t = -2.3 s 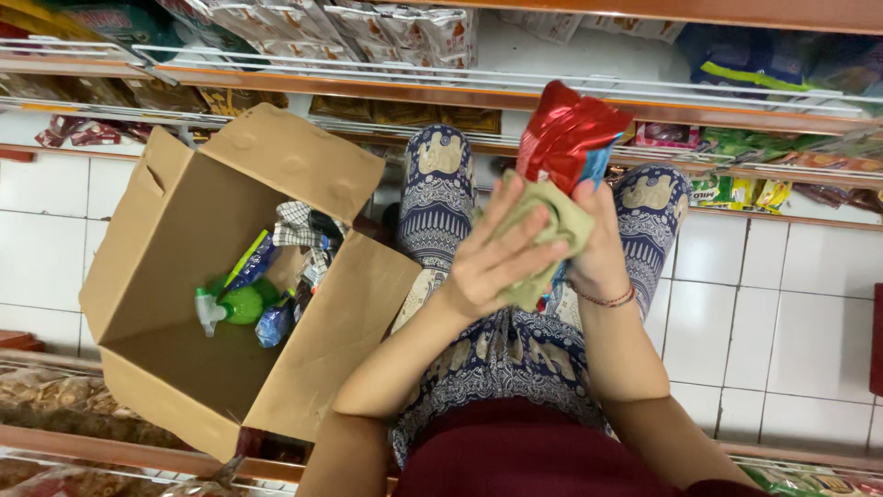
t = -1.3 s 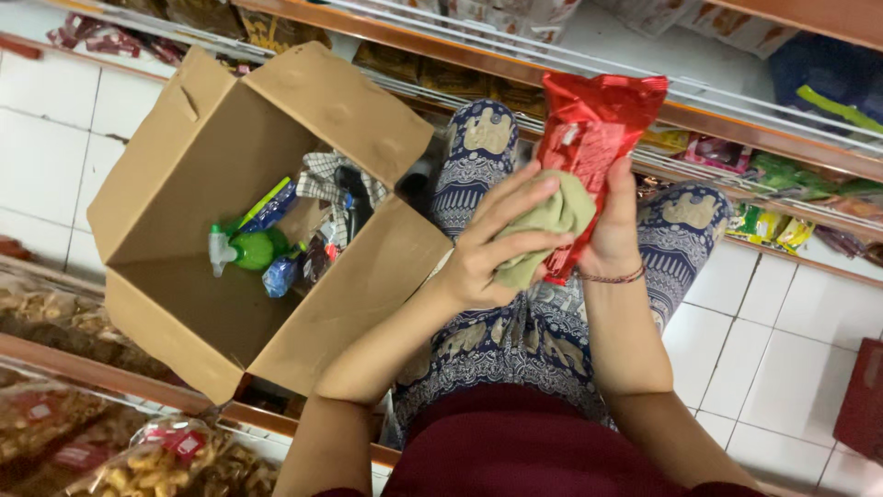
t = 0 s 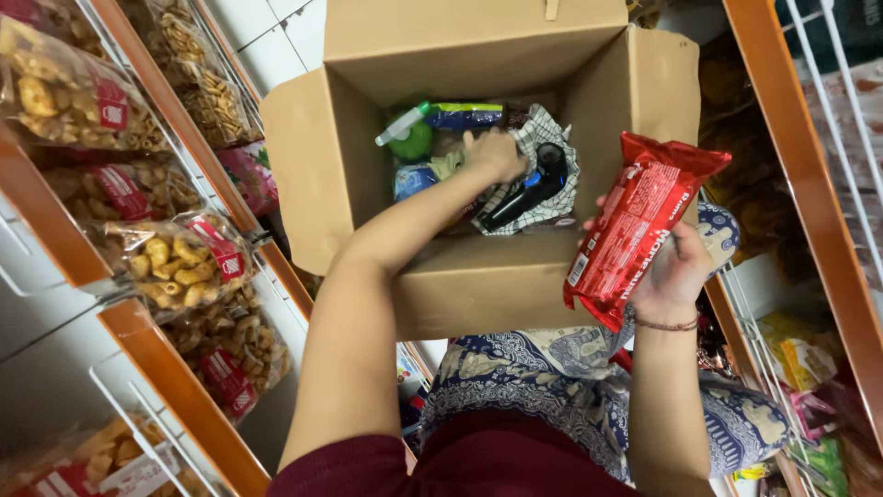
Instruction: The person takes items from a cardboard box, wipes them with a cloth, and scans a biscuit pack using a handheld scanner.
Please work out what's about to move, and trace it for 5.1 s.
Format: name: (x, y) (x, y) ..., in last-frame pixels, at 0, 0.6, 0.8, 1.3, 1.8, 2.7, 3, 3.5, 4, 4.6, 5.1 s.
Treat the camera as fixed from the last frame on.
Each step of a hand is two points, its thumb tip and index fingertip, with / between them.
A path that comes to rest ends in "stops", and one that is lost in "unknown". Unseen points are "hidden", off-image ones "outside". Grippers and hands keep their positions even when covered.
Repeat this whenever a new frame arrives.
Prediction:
red Marie Susu biscuit pack: (637, 228) (637, 228) (636, 225) (636, 223) (597, 345) (877, 382) outside (867, 325) (815, 311) (852, 307) (699, 314)
black and white checkered cloth: (538, 166) (540, 157) (538, 148) (545, 138) (726, 285) (776, 428) (700, 306) (802, 441) (804, 437) (782, 417) (750, 157)
left hand: (524, 163)/(507, 152) (537, 159)/(530, 146) (534, 160)/(536, 153) (525, 158)/(513, 110) (703, 321)/(740, 241) (733, 445)/(793, 399) (718, 418)/(735, 391) (807, 386)/(873, 392) (800, 412)/(862, 429) (782, 409)/(840, 439) (717, 181)/(758, 154)
right hand: (674, 217)/(625, 181) (672, 216)/(627, 186) (671, 212)/(625, 183) (687, 204)/(629, 179) (682, 258)/(669, 214) outside/(876, 355) outside (852, 394)/(829, 348) (818, 395)/(804, 349) (813, 354)/(803, 309) (722, 348)/(703, 282)

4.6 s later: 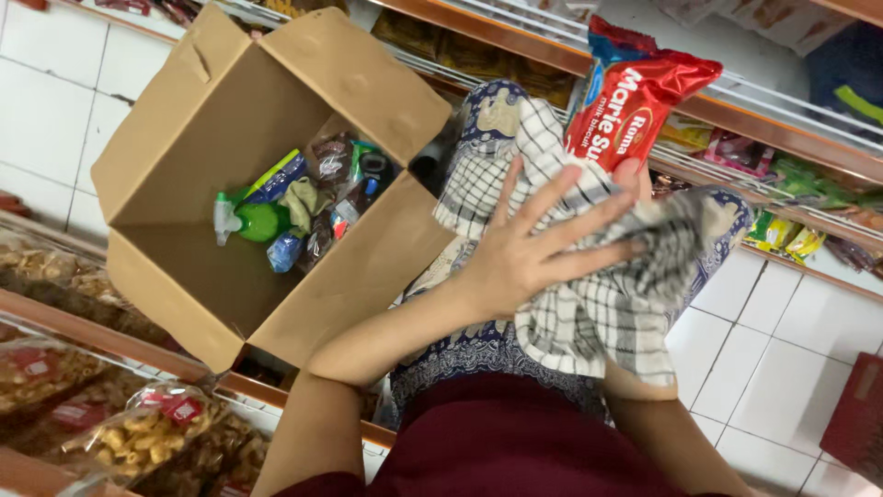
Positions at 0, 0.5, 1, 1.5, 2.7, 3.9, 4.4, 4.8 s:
red Marie Susu biscuit pack: (624, 124) (505, 221) (449, 189) (432, 173) (459, 184) (661, 186) (689, 180) (709, 178)
black and white checkered cloth: (586, 262) (452, 77) (361, 188) (331, 198) stops
black handheld barcode scanner: (371, 173) (371, 173) (371, 173) (373, 194) (265, 188) (666, 282) (659, 187) (732, 184)
left hand: (600, 251)/(642, 246) (454, 108)/(461, 69) (371, 197)/(341, 187) (397, 217)/(393, 209) (369, 229)/(364, 213) (570, 350)/(613, 302) (589, 265)/(601, 222) (617, 253)/(651, 181)
right hand: (629, 180)/(598, 151) (529, 236)/(507, 188) (484, 187)/(453, 146) (445, 173)/(422, 158) (488, 185)/(442, 163) (678, 181)/(608, 159) (724, 179)/(681, 146) (641, 218)/(728, 146)

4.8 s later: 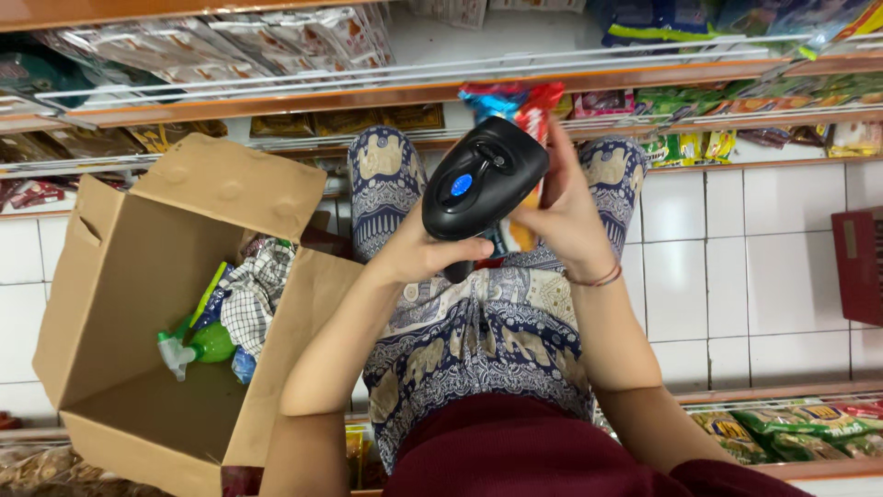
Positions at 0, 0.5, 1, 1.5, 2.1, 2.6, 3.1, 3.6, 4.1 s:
red Marie Susu biscuit pack: (524, 152) (482, 144) (638, 3) outside outside outside outside outside hidden
black handheld barcode scanner: (480, 182) (408, 160) (427, 139) outside outside outside outside (311, 83) (181, 314)
left hand: (491, 251)/(488, 173) (439, 236)/(438, 155) (480, 205)/(445, 63) (527, 62)/outside (431, 23)/outside (432, 10)/outside (448, 20)/outside (380, 133)/(278, 47) (244, 322)/(199, 310)
right hand: (499, 208)/(536, 112) (511, 239)/(549, 130) (744, 60)/outside outside outside outside outside outside (219, 246)/(202, 237)

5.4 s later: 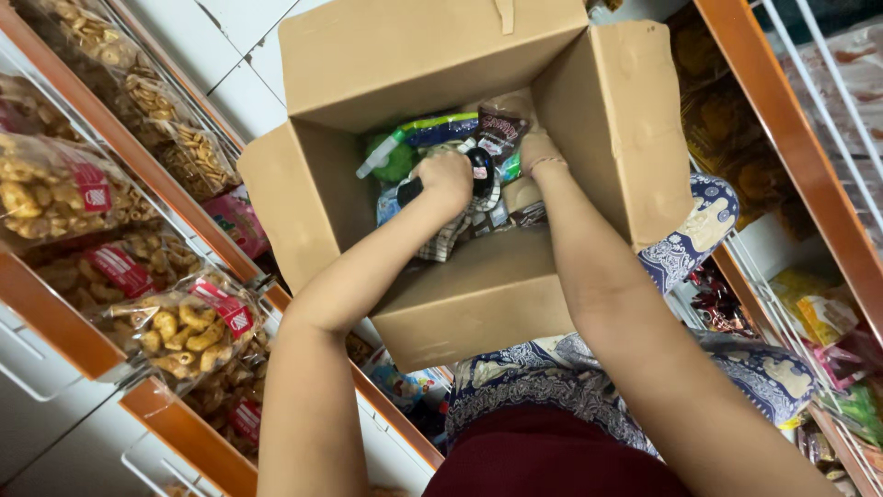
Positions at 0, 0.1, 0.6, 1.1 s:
black handheld barcode scanner: (455, 177) (453, 172) (450, 161) (529, 204)
small green Milo snack pack: (510, 168) (511, 173) (532, 168) (598, 192)
left hand: (455, 167)/(449, 163) (453, 154)/(441, 152) (469, 162)/(460, 149) (579, 171)/(594, 124)
right hand: (524, 147)/(527, 135) (527, 144)/(528, 137) (530, 154)/(536, 136) (626, 244)/(611, 178)

